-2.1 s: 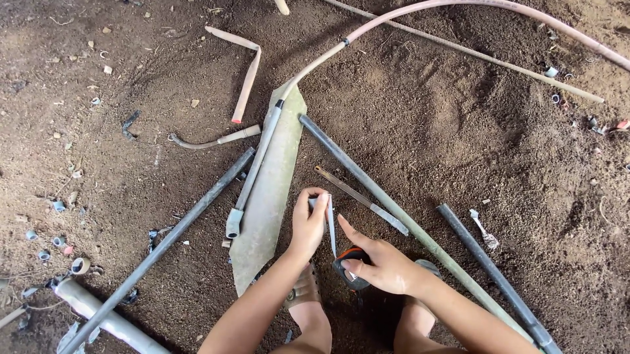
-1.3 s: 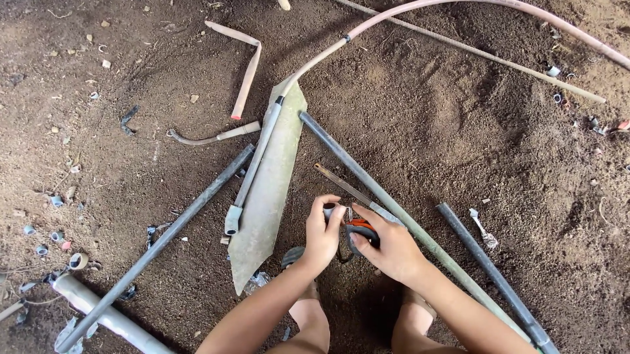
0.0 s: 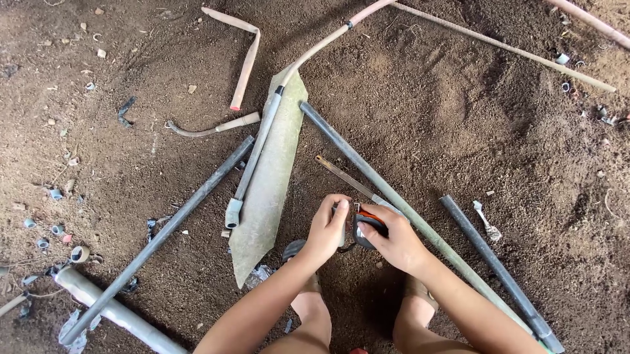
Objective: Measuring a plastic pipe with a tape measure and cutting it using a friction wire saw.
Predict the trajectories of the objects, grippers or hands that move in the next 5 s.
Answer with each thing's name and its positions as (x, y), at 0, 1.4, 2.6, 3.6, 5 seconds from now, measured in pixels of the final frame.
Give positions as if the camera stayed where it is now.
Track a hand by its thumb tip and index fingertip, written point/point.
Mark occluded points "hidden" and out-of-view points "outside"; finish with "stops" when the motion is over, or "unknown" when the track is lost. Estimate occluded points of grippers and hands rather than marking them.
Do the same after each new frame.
black and orange tape measure: (369, 229) (363, 232) (355, 238) (341, 245) (334, 262)
short gray pipe piece: (340, 224) (346, 225) (339, 228) (324, 216) (298, 210)
left hand: (341, 200)/(348, 200) (344, 214)/(357, 205) (327, 209)/(352, 217) (313, 199)/(330, 211) (273, 193)/(299, 193)
right hand: (360, 226)/(357, 207) (359, 236)/(352, 217) (349, 238)/(347, 225) (337, 250)/(336, 233) (335, 272)/(331, 255)

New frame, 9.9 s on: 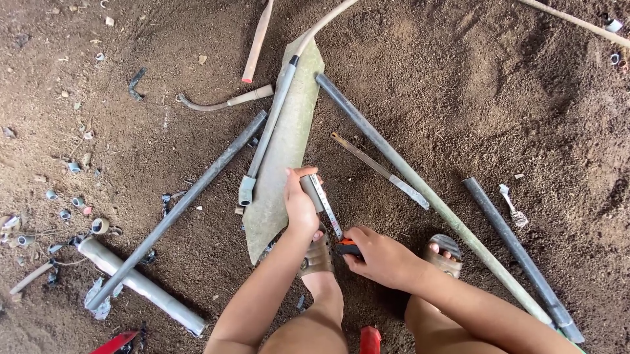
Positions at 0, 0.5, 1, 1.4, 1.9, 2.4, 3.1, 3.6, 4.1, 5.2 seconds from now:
black and orange tape measure: (348, 248) (357, 245) (359, 239) (367, 225) (370, 224) (373, 223) (567, 193) (582, 218) (577, 240) (577, 240)
short gray pipe piece: (311, 193) (317, 196) (321, 198) (347, 207) (348, 206) (338, 206) (294, 206) (257, 215) (249, 209) (233, 227)
hacksaw blade with wrapped handle: (380, 170) (380, 170) (380, 170) (380, 170) (380, 170) (380, 170) (380, 170) (380, 170) (380, 170) (407, 179)
left hand: (286, 172)/(314, 171) (290, 174)/(319, 177) (302, 173)/(333, 178) (340, 190)/(362, 198) (343, 192)/(360, 196) (330, 186)/(347, 193) (295, 201)/(295, 188) (252, 196)/(254, 191) (236, 197)/(238, 191) (239, 227)/(229, 225)
right hand: (351, 258)/(350, 238) (352, 254)/(353, 238) (353, 245)/(352, 226) (362, 232)/(364, 211) (365, 228)/(368, 207) (368, 228)/(371, 202) (530, 191)/(584, 186) (545, 217)/(602, 206) (563, 227)/(603, 224) (449, 231)/(455, 218)

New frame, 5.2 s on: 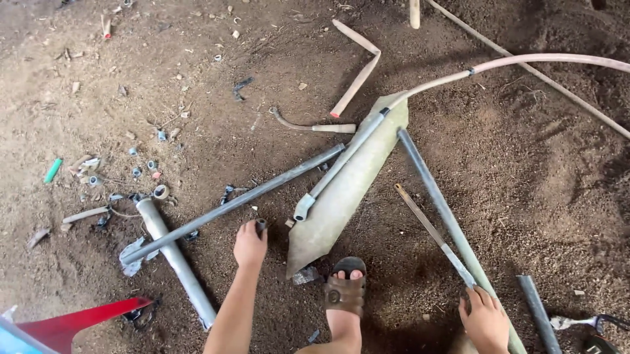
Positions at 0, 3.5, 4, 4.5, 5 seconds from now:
hacksaw blade with wrapped handle: (436, 236) (430, 237) (437, 227) (427, 223) (426, 221)
right hand: (463, 301)/(471, 289) (439, 285)/(444, 296) (447, 277)/(469, 288) (440, 282)/(450, 269) (442, 282)/(450, 273)

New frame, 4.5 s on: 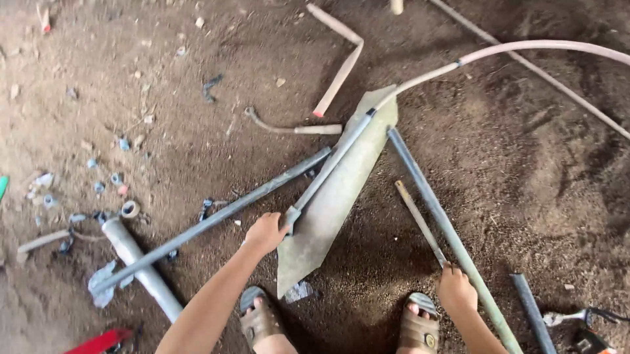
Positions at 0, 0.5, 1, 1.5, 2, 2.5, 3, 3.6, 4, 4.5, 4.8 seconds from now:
short gray pipe piece: (244, 251) (244, 251) (244, 251) (244, 251) (244, 251) (244, 251) (244, 251) (244, 251) (249, 254) (264, 256) (271, 256)
gray pipe elbow fitting: (290, 219) (290, 219) (294, 239) (288, 246) (251, 242) (243, 227) (249, 221) (363, 279) (418, 277) (423, 285) (424, 287)
hacksaw blade with wrapped handle: (421, 224) (422, 226) (424, 234) (426, 234) (431, 239) (434, 241) (433, 251) (423, 240) stops
gray pipe with pink hose attached: (335, 159) (333, 160) (339, 170) (336, 179) (329, 181) stops
left hand: (287, 227)/(276, 218) (293, 230)/(281, 229) (285, 236)/(292, 244) (275, 245)/(278, 257) (239, 245)/(243, 245) (235, 235)/(232, 228) (239, 232)/(239, 222) (348, 282)/(357, 271) (250, 242)/(243, 238) (267, 260)/(255, 252) (273, 261)/(265, 251)
right hand: (438, 280)/(448, 266) (440, 281)/(447, 271) (435, 280)/(439, 278) (439, 285)/(445, 281) (446, 290)/(453, 286) (448, 293)/(456, 287) (444, 299)/(452, 289) (348, 293)/(349, 265) (407, 284)/(408, 270) (413, 289)/(418, 275) (413, 293)/(418, 277)

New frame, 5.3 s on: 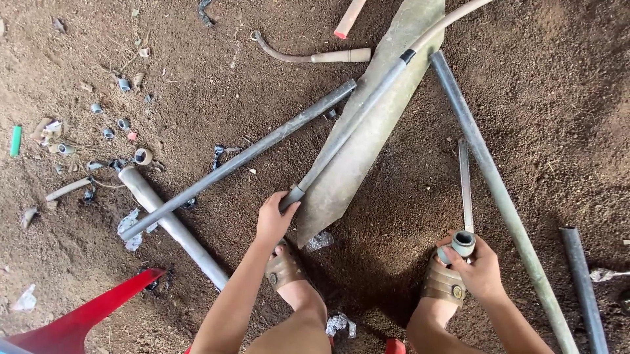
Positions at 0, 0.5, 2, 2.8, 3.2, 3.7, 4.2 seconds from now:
short gray pipe piece: (290, 200) (272, 202) (388, 245) (381, 253) (382, 253) (380, 252) (385, 243)
gray pipe elbow fitting: (458, 247) (454, 249) (424, 248) (425, 258) (426, 260) (420, 257) (421, 246)
left hand: (297, 206)/(285, 195) (271, 204)/(274, 203) (396, 258)/(401, 237) (385, 270)/(403, 245) (387, 269)/(402, 245) (391, 268)/(403, 241) (403, 255)/(408, 234)
right hand: (445, 253)/(452, 235) (436, 259)/(446, 238) (426, 250)/(417, 233) (419, 266)/(417, 242) (415, 270)/(415, 243) (411, 265)/(414, 240) (425, 246)/(414, 234)

